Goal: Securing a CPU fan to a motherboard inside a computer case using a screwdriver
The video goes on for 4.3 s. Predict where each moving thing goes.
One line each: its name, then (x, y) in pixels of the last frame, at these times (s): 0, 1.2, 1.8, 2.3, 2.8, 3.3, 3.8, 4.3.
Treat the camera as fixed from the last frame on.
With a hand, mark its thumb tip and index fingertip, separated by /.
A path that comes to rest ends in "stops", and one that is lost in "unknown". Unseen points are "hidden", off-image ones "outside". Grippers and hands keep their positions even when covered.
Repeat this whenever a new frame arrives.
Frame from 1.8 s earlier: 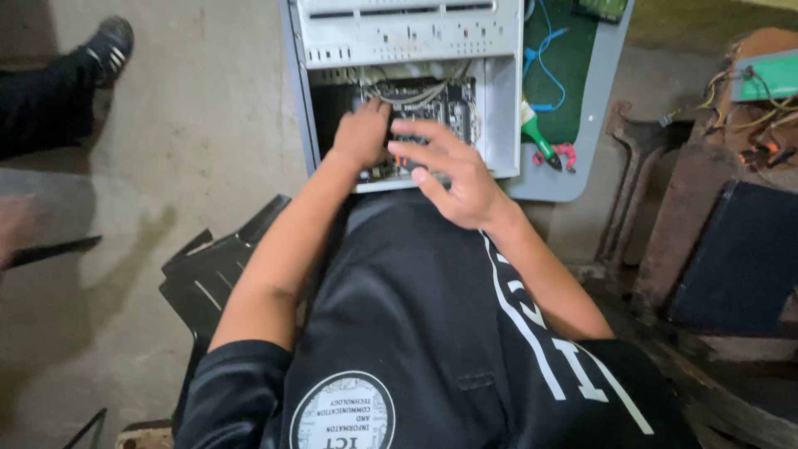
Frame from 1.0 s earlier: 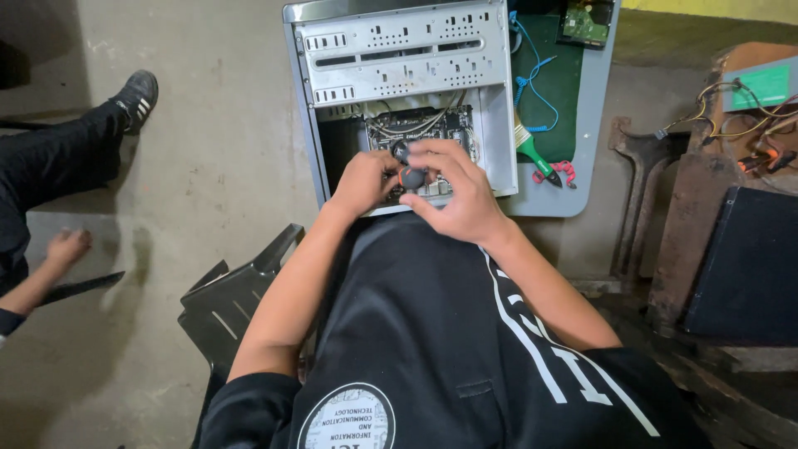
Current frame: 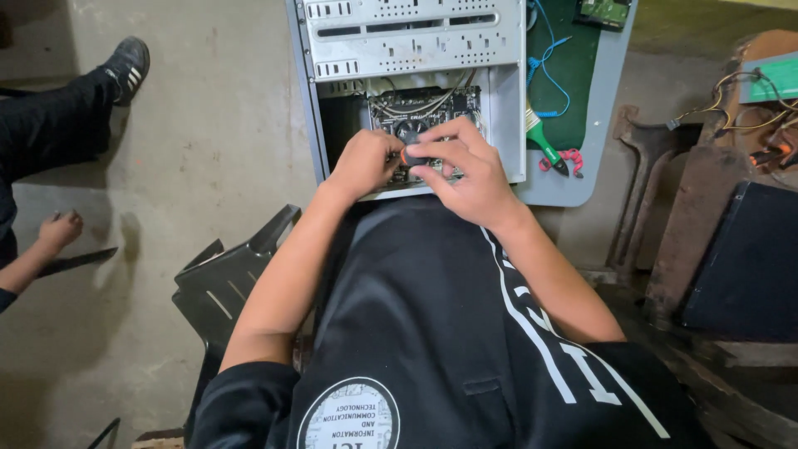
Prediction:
right hand: (414, 164)/(411, 150) (415, 166)/(419, 133) (411, 171)/(422, 146) (409, 175)/(402, 151) stops

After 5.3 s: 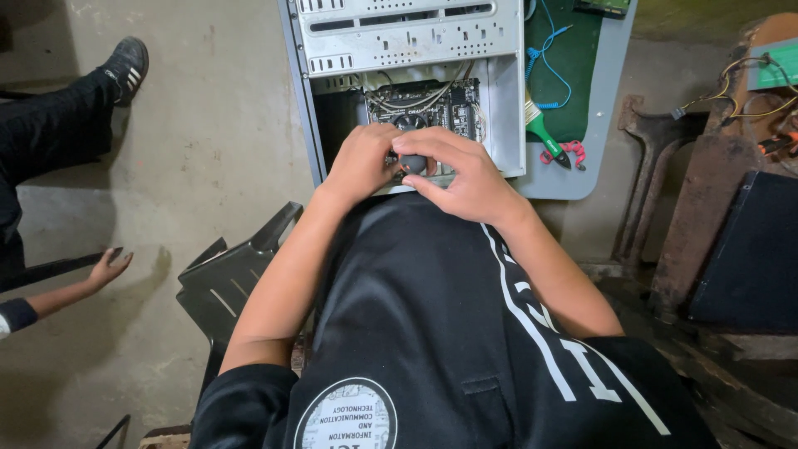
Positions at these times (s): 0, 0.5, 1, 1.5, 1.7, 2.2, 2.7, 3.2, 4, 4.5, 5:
orange and black screwdriver: (411, 163) (403, 163) (402, 163) (420, 148) (446, 131) (455, 133) (532, 101) (541, 111) (455, 127) (429, 110) (489, 89)
left hand: (397, 167)/(403, 150) (391, 162)/(398, 159) (389, 158)/(395, 163) (399, 151)/(410, 146) (397, 132)/(415, 107) (391, 162)/(403, 139) (373, 124)/(370, 117) (317, 99)/(311, 88) (349, 105)/(346, 94) (350, 105)/(348, 95) (391, 135)/(403, 124)
right hand: (402, 174)/(395, 148) (402, 175)/(395, 149) (405, 174)/(398, 149) (415, 161)/(413, 129) (446, 143)/(454, 108) (464, 141)/(474, 108) (592, 108)/(620, 69) (588, 99)/(600, 73) (462, 134)/(476, 108) (441, 119)/(445, 91) (528, 95)/(546, 63)

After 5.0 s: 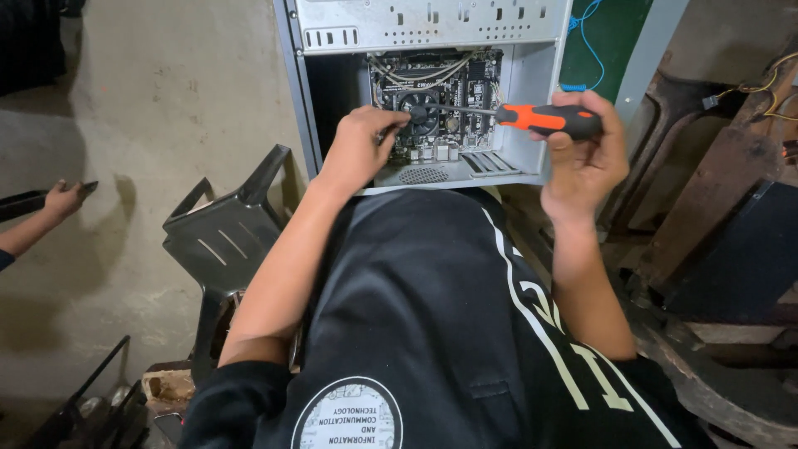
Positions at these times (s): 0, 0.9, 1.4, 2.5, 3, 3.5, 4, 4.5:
orange and black screwdriver: (517, 116) (535, 126) (521, 138) (455, 168) hidden hidden hidden (406, 171)
left hand: (397, 132)/(412, 122) (400, 144)/(417, 123) (394, 140)/(415, 118) (379, 151)/(382, 140) (375, 136)/(380, 123) (394, 165)/(398, 147) (402, 161)/(396, 172) (418, 171)/(417, 155)
right hand: (561, 135)/(589, 94) (573, 143)/(603, 110) (542, 153)/(570, 123) (458, 181)/(470, 152) (420, 180)/(427, 188) (399, 180)/(404, 200) (401, 175)/(406, 170) (395, 194)/(424, 193)

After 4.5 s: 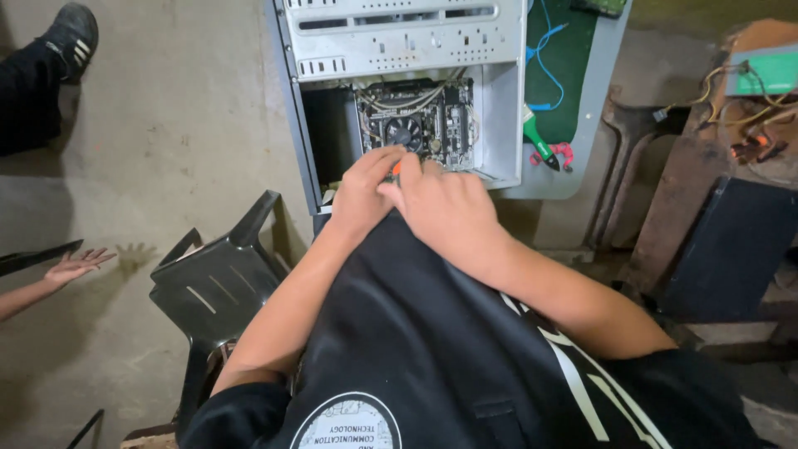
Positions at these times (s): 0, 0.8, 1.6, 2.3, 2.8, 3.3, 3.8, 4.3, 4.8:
left hand: (409, 174)/(407, 158) (396, 168)/(397, 167) (400, 163)/(408, 160) (399, 163)/(402, 164) (400, 164)/(404, 162) (402, 169)/(406, 161) (399, 166)/(404, 160) (402, 164)/(403, 157) (394, 163)/(391, 167)
right hand: (390, 183)/(417, 181) (413, 194)/(399, 169) (400, 182)/(419, 160) (420, 194)/(389, 177) (419, 196)/(394, 185) (420, 203)/(400, 183) (418, 201)/(399, 179) (415, 192)/(407, 176) (411, 192)/(400, 181)

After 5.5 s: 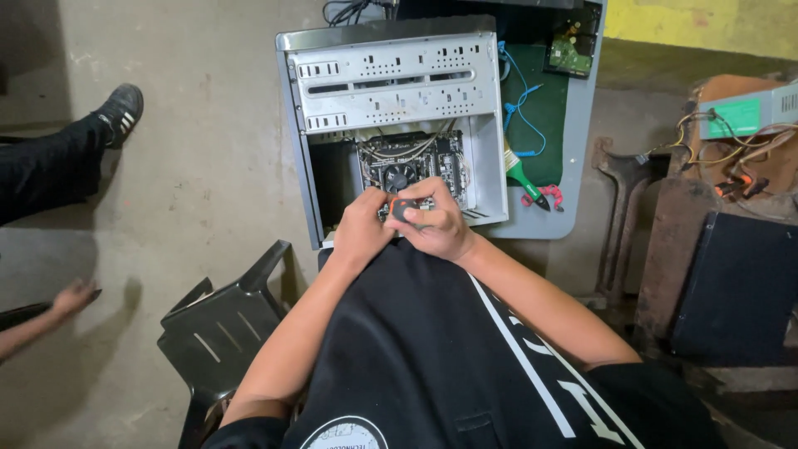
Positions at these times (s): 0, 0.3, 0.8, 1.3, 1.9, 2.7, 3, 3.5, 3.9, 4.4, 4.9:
orange and black screwdriver: (403, 210) (395, 213) (401, 209) (397, 209) (399, 205) (399, 208) (393, 211) (389, 213) (388, 214) (388, 218) (406, 219)
left hand: (396, 208)/(391, 207) (395, 214)/(387, 212) (389, 212)/(393, 208) (389, 211)/(389, 206) (388, 206)/(389, 204) (394, 206)/(388, 209) (389, 206)/(382, 210) (390, 207)/(383, 210) (392, 208)/(386, 209) (389, 213)/(385, 211) (362, 208)/(374, 194)
right hand: (391, 224)/(402, 214) (390, 226)/(395, 220) (392, 223)/(397, 217) (385, 224)/(390, 217) (391, 230)/(394, 218) (396, 221)/(392, 214) (392, 223)/(382, 217) (390, 222)/(381, 215) (388, 222)/(383, 215) (386, 231)/(385, 223) (403, 239)/(420, 219)

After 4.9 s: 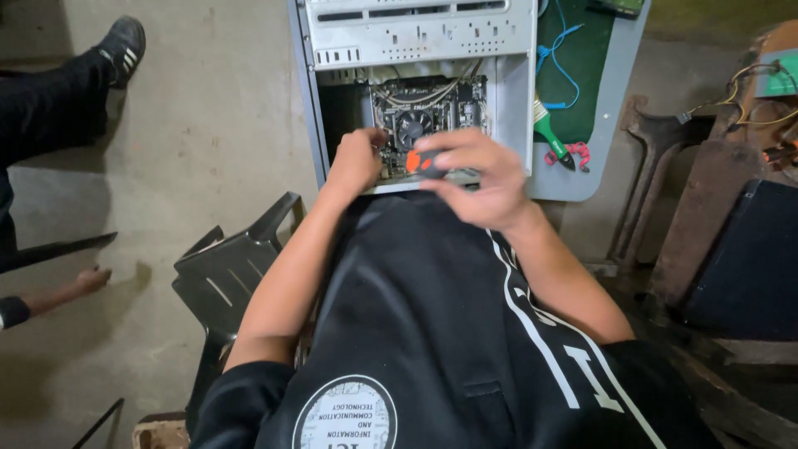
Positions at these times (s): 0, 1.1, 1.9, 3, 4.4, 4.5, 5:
orange and black screwdriver: (421, 162) (595, 129) (627, 111) (452, 142) (415, 170) (427, 162) (446, 145)
left hand: (373, 155)/(386, 141) (388, 139)/(385, 111) (397, 120)/(397, 116) (397, 119)/(399, 116) (380, 118)/(392, 118) (376, 108)/(390, 108) (371, 130)/(388, 126)
right hand: (417, 185)/(437, 162) (629, 134)/(682, 125) (671, 135)/(702, 138) (461, 154)/(474, 135) (420, 192)/(418, 189) (433, 177)/(433, 163) (471, 153)/(462, 137)

